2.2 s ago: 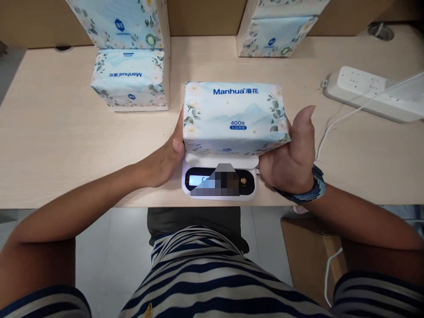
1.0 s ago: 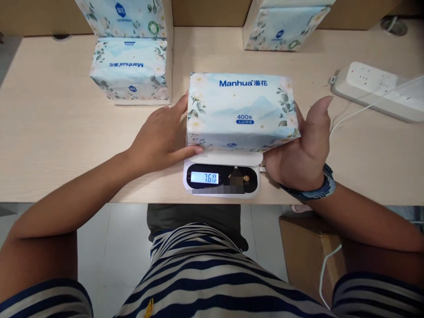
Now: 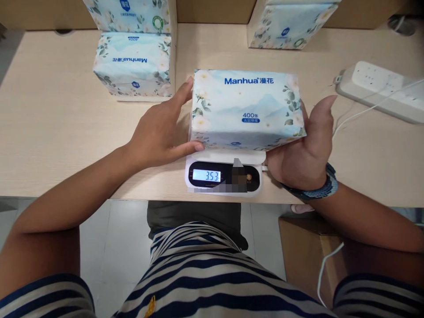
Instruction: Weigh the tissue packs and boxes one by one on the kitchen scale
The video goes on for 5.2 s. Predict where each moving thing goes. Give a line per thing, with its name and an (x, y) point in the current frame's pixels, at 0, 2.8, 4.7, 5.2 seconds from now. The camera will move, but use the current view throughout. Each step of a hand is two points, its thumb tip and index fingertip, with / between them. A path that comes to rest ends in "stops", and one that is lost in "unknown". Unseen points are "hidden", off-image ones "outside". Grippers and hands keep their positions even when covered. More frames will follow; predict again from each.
floral Manhua tissue pack: (247, 108) outside outside outside
floral Manhua tissue pack: outside outside hidden (227, 103)

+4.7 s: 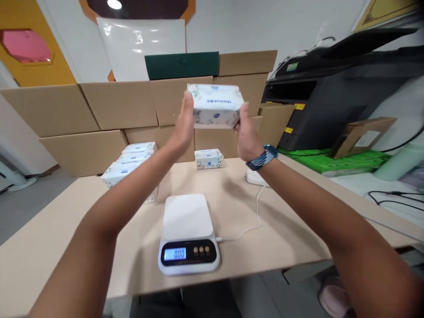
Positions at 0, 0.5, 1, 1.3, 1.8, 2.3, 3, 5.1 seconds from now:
floral Manhua tissue pack: hidden (190, 207) (188, 197) (196, 201) (198, 200) (199, 199) (200, 199) (141, 218)

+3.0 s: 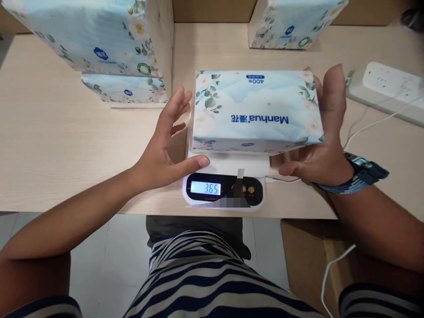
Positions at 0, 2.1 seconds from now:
floral Manhua tissue pack: (256, 110) (155, 153)

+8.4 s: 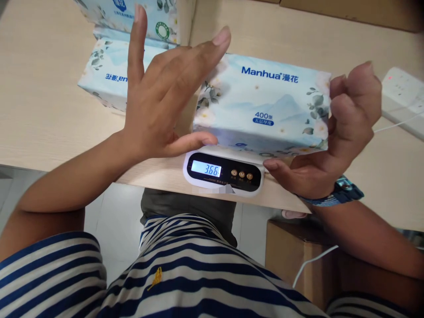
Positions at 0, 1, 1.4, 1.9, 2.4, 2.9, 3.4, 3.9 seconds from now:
floral Manhua tissue pack: (264, 104) (264, 103) (265, 104) (265, 103) (258, 109) (248, 111) (248, 112) (253, 121)
left hand: (208, 149)/(238, 30) (212, 161)/(247, 52) (208, 155)/(239, 50) (220, 152)/(226, 42) (215, 159)/(228, 59) (205, 138)/(217, 64) (200, 145)/(213, 65) (201, 140)/(208, 69)
right hand: (263, 170)/(345, 99) (262, 184)/(350, 94) (262, 170)/(359, 94) (278, 169)/(368, 64) (263, 166)/(360, 50) (255, 160)/(347, 54) (249, 156)/(325, 65) (248, 151)/(297, 87)

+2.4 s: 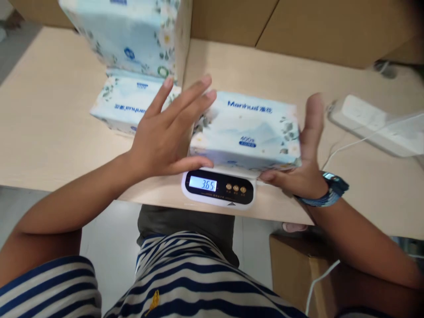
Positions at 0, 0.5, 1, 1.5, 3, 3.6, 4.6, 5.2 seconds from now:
floral Manhua tissue pack: (246, 131) (238, 133) (238, 133) (244, 140) (119, 86) (116, 82) (111, 75) (110, 80)
white digital kitchen scale: (220, 180) (220, 180) (220, 180) (220, 180) (196, 158) (238, 164) stops
left hand: (212, 175)/(218, 94) (202, 157)/(210, 101) (198, 163)/(206, 101) (199, 158)/(203, 101) (93, 121)/(83, 90) (93, 121)/(92, 101) (91, 110)/(84, 92) (43, 105)/(60, 75)
right hand: (256, 180)/(317, 90) (248, 174)/(310, 91) (243, 171)/(295, 98) (241, 166)/(278, 111) (174, 174)/(177, 134) (216, 177)/(217, 138) (219, 173)/(215, 136) (181, 159)/(206, 87)

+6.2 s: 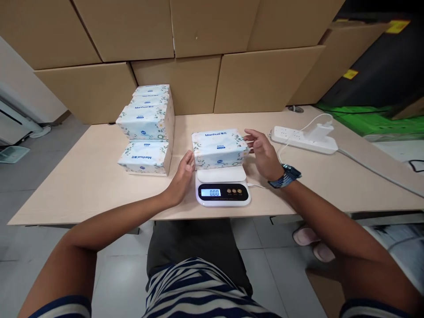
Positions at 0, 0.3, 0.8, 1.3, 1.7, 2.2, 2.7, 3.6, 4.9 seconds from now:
floral Manhua tissue pack: (219, 148) (224, 148) (229, 149) (229, 150) (229, 150) (227, 149) (205, 149) (205, 153) (191, 147)
right hand: (253, 142)/(241, 130) (262, 141)/(242, 124) (266, 146)/(249, 126) (273, 144)/(249, 127) (267, 146)/(250, 128) (265, 142)/(252, 127) (238, 151)/(227, 132) (220, 178)/(229, 134) (223, 164)/(238, 130)

